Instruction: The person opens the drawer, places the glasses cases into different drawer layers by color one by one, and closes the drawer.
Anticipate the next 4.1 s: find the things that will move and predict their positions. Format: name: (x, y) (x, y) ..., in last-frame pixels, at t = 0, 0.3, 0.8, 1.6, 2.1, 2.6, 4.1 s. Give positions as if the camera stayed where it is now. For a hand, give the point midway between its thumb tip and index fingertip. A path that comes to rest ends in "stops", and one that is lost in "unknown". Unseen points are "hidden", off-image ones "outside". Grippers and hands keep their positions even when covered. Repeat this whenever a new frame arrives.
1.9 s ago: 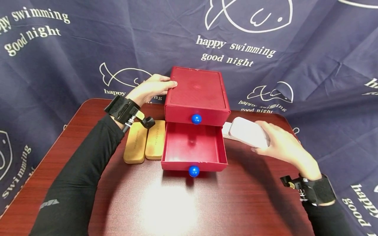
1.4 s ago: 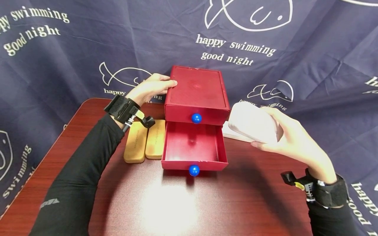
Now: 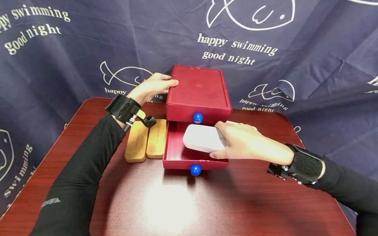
white glasses case: (209, 140) (210, 141) (204, 141) (197, 139) (196, 138) (195, 136) (194, 134)
right hand: (216, 147) (215, 147) (208, 148) (200, 146) (197, 142) (195, 140) (195, 136)

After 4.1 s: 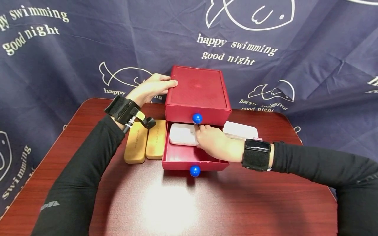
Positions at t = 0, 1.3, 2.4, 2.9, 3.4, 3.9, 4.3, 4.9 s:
right hand: (194, 136) (196, 140) (221, 140) (241, 133) (242, 131) (241, 132) (240, 134) (239, 135)

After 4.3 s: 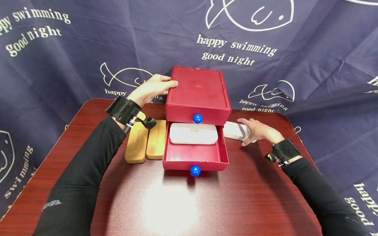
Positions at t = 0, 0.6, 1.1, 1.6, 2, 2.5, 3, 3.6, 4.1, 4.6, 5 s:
white glasses case: (240, 132) (240, 131) (240, 131) (241, 131) (241, 133) (240, 132) (240, 131) (239, 132) (241, 132) (246, 123) (256, 112)
right hand: (240, 134) (239, 135) (239, 135) (239, 135) (237, 136) (238, 136) (237, 135) (236, 134) (240, 138) (249, 128) (259, 118)

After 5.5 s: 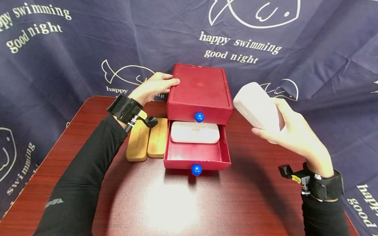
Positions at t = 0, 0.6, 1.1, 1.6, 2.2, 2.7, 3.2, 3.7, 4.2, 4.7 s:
white glasses case: (260, 111) (234, 130) (223, 141) (219, 142) (217, 146) (213, 146) (208, 146) (201, 145) (200, 145) (198, 145)
right hand: (260, 118) (238, 133) (230, 142) (224, 145) (221, 148) (216, 148) (209, 148) (201, 149) (198, 147) (196, 146)

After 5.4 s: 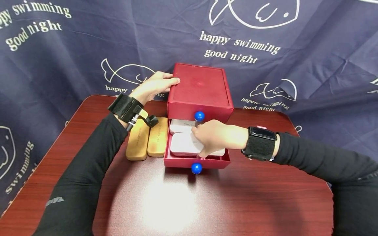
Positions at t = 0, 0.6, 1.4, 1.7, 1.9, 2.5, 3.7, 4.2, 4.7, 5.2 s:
right hand: (197, 146) (195, 147) (195, 145) (195, 145) (195, 145) (194, 144) (195, 150) (192, 160) (188, 178) (187, 181)

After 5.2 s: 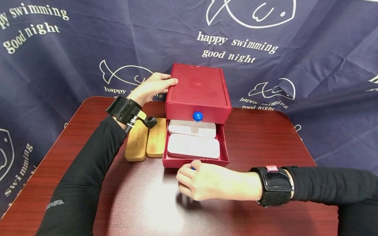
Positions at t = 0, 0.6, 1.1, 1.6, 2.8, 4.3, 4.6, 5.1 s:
red drawer with blue knob: (196, 146) (195, 145) (195, 146) (196, 145) (196, 140) (196, 133) stops
right hand: (185, 182) (186, 175) (184, 170) (184, 166) (186, 158) (185, 142) (187, 139) (187, 135)

